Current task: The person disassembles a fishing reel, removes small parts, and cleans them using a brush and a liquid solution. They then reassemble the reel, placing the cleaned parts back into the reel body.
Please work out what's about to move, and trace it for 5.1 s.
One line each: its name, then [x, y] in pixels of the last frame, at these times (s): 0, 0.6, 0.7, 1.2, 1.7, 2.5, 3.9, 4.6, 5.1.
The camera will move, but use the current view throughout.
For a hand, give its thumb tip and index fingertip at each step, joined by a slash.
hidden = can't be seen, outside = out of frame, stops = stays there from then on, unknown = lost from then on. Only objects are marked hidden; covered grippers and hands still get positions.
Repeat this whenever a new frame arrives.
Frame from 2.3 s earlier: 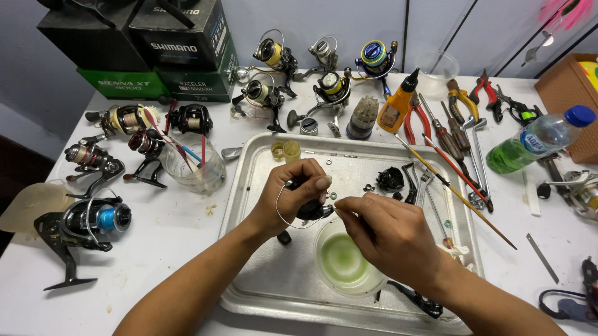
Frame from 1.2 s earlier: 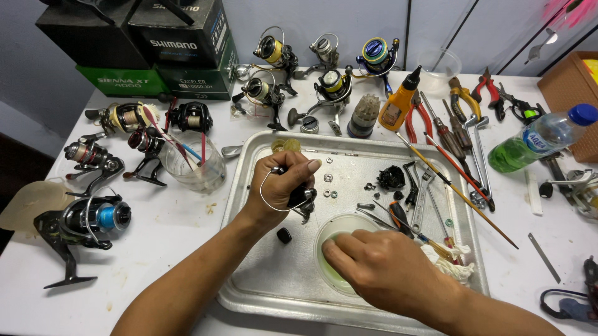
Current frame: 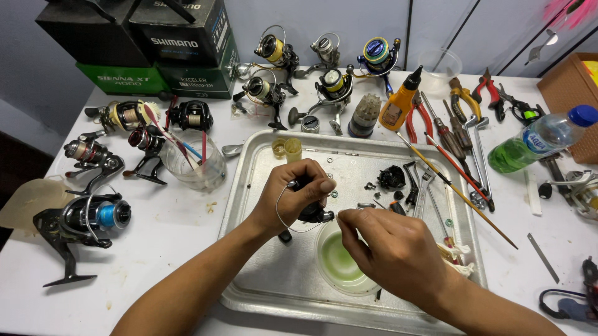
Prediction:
black reel rotor with wire bail: [307, 208] [310, 209] [308, 205] [296, 189] [313, 173] [358, 167] [364, 182] stops
thin cotton swab: [336, 215] hidden hidden hidden [446, 152] hidden [408, 141] [384, 179] [377, 191]
left hand: [333, 183]/[322, 192] [338, 187]/[308, 194] [333, 181]/[310, 191] [308, 150]/[299, 171] [315, 162]/[308, 152] [346, 186]/[356, 138] [331, 132]/[349, 131] [372, 174]/[379, 171] [369, 199]/[366, 202]
right hand: [341, 222]/[344, 220] [338, 238]/[341, 236] [340, 240]/[349, 254] [376, 268]/[391, 270] [460, 166]/[462, 162] [374, 171]/[371, 157] [404, 179]/[405, 175] [395, 197]/[392, 187] [381, 205]/[389, 187]

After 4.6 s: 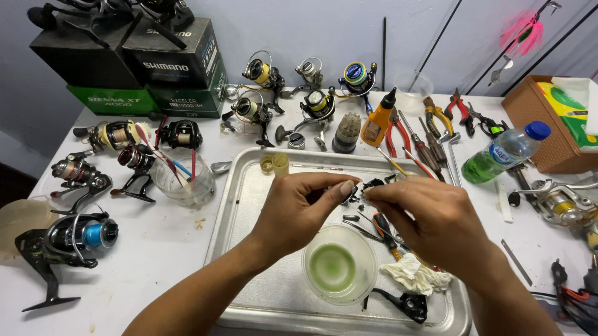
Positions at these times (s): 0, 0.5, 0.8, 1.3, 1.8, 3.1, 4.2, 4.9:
thin cotton swab: [362, 189] [356, 202] [360, 205] [355, 211] [362, 211] [365, 211] [363, 219] [375, 190]
left hand: [350, 186]/[357, 183] [350, 209]/[347, 212] [351, 204]/[342, 213] [354, 217]/[345, 229] [357, 216]/[360, 204] [359, 212]/[363, 206] [360, 221]/[355, 218] [350, 201]/[347, 193]
right hand: [372, 206]/[369, 197] [360, 214]/[366, 197] [371, 215]/[373, 203] [369, 221]/[359, 209] [373, 216]/[367, 213] [373, 219]/[372, 202] [370, 227]/[369, 222] [389, 196]/[394, 186]

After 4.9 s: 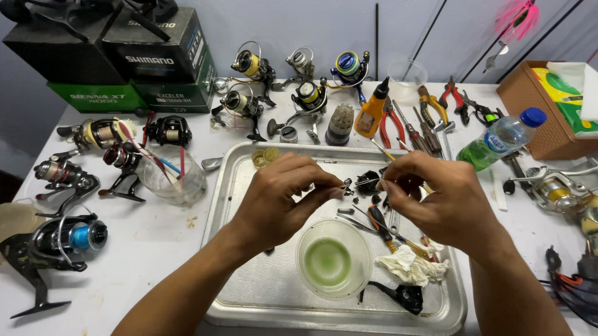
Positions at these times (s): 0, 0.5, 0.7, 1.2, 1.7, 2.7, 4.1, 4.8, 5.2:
black reel rotor with wire bail: [335, 188] [335, 188] [335, 188] [335, 188] [318, 182] [331, 191] [323, 225] [324, 191] [332, 204]
thin cotton swab: [367, 182] [534, 173] hidden hidden hidden hidden hidden hidden hidden
left hand: [342, 194]/[338, 186] [307, 164]/[308, 152] [308, 163]/[299, 169] [297, 185]/[283, 192] [256, 192]/[254, 195] [328, 197]/[337, 169] [293, 233]/[339, 209] [326, 215]/[328, 170] [333, 232]/[324, 159]
right hand: [382, 187]/[386, 177] [545, 164]/[542, 165] [544, 164]/[550, 161] [394, 192]/[391, 179] [339, 203]/[341, 195] [360, 180]/[356, 181] [351, 229]/[350, 212] [336, 216]/[345, 206] [345, 176]/[355, 177]

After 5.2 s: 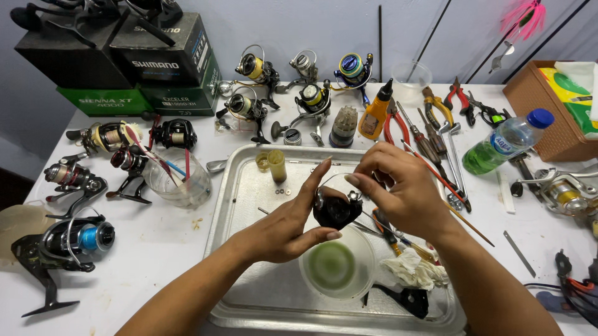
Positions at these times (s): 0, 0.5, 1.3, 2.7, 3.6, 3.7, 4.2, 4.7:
black reel rotor with wire bail: [335, 207] [327, 189] [324, 198] [320, 187] [319, 188] [319, 188] [318, 186] [321, 199]
left hand: [337, 235]/[328, 161] [330, 205]/[332, 178] [322, 216]/[330, 180] [313, 199]/[320, 171] [313, 199]/[321, 173] [315, 201]/[321, 175] [312, 199]/[318, 174] [318, 213]/[329, 182]
right hand: [349, 178]/[359, 180] [342, 190]/[349, 189] [352, 177]/[349, 164] [357, 205]/[343, 160] [342, 214]/[337, 160] [330, 213]/[334, 161] [375, 169]/[341, 163] [348, 165]/[338, 157]

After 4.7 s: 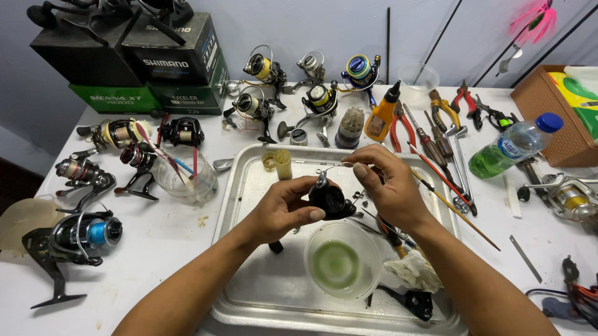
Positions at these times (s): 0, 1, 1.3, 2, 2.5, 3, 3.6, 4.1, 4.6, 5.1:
black reel rotor with wire bail: [330, 199] [327, 188] [327, 191] [329, 189] [326, 184] [329, 194] [327, 184] [326, 191] stops
left hand: [325, 213]/[336, 182] [323, 204]/[327, 177] [323, 208]/[329, 178] [327, 205]/[329, 175] [322, 198]/[324, 172] [327, 212]/[332, 181] [325, 198]/[328, 175] [325, 205]/[330, 178] [327, 209]/[332, 180] [326, 204]/[332, 179]
right hand: [355, 165]/[345, 158] [364, 196]/[344, 156] [339, 211]/[341, 156] [332, 221]/[338, 156] [364, 195]/[341, 155] [347, 193]/[336, 155] [336, 216]/[337, 163] [360, 170]/[334, 163] [360, 173]/[347, 148] [378, 196]/[346, 148]

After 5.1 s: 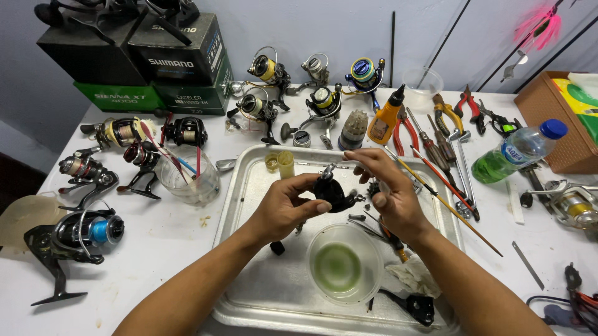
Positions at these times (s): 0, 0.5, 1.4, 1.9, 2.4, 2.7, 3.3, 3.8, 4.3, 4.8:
black reel rotor with wire bail: [333, 192] [330, 193] [324, 196] [310, 137] [300, 113] [267, 125] [229, 139] [239, 149] stops
left hand: [329, 206]/[335, 181] [329, 209]/[334, 181] [278, 147]/[275, 133] [219, 124]/[228, 134] [268, 206]/[263, 204] [247, 220]/[253, 200] [248, 228]/[254, 201] [255, 229]/[254, 205] [248, 208]/[243, 211] [220, 114]/[223, 106]
right hand: [382, 200]/[350, 151] [354, 171]/[338, 160] [328, 179]/[329, 181] [313, 115]/[328, 122] [301, 109]/[320, 128] [263, 120]/[282, 137] [221, 139]/[244, 143] [235, 148]/[247, 146] [307, 151]/[306, 146] [407, 199]/[405, 192]

